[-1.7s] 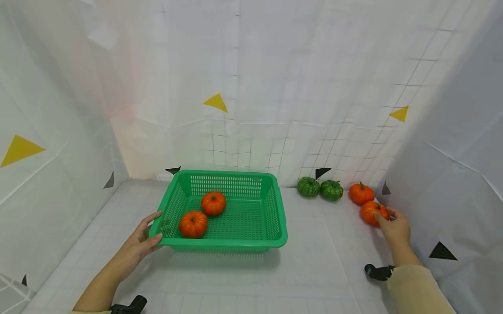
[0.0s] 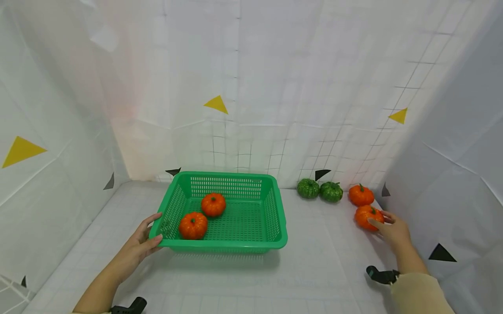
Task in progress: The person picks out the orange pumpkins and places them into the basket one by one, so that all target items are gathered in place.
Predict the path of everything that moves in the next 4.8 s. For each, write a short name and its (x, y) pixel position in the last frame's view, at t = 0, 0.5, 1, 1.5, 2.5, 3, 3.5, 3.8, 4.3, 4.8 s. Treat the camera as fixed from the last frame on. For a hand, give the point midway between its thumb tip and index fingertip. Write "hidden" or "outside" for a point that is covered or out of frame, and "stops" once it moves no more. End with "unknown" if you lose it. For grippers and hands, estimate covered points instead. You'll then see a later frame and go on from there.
orange pumpkin: (369, 218) (367, 216) (364, 214) (354, 210) (316, 209) (299, 209) (286, 208) (276, 207) (261, 210) (249, 213)
right hand: (382, 215) (381, 214) (377, 210) (366, 207) (328, 206) (310, 205) (296, 205) (286, 204) (271, 206) (256, 208)

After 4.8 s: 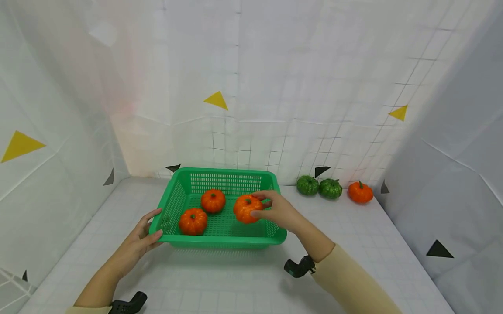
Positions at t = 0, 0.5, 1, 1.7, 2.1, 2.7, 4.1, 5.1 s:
orange pumpkin: (248, 209) (238, 213) (237, 220) stops
right hand: (256, 205) (244, 208) (241, 215) (242, 217) (242, 217) (247, 213) (288, 208) (331, 203)

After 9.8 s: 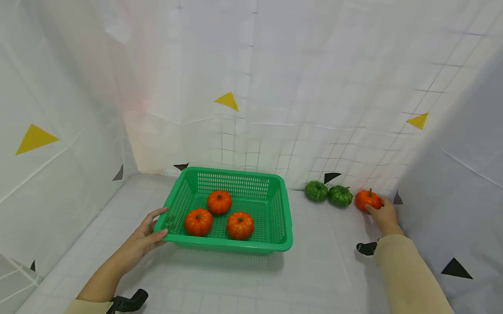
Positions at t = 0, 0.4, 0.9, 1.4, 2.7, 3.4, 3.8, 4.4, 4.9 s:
orange pumpkin: (368, 201) (366, 202) (367, 205) (366, 207) (318, 199) (278, 189) (261, 189) (251, 196) (249, 200)
right hand: (381, 201) (380, 202) (380, 205) (378, 206) (333, 198) (292, 187) (272, 186) (260, 191) (256, 195)

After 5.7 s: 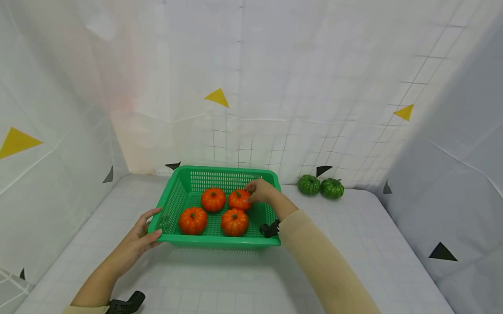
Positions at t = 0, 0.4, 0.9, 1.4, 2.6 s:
right hand: (250, 196) (250, 196) (251, 191) (260, 186) (291, 200)

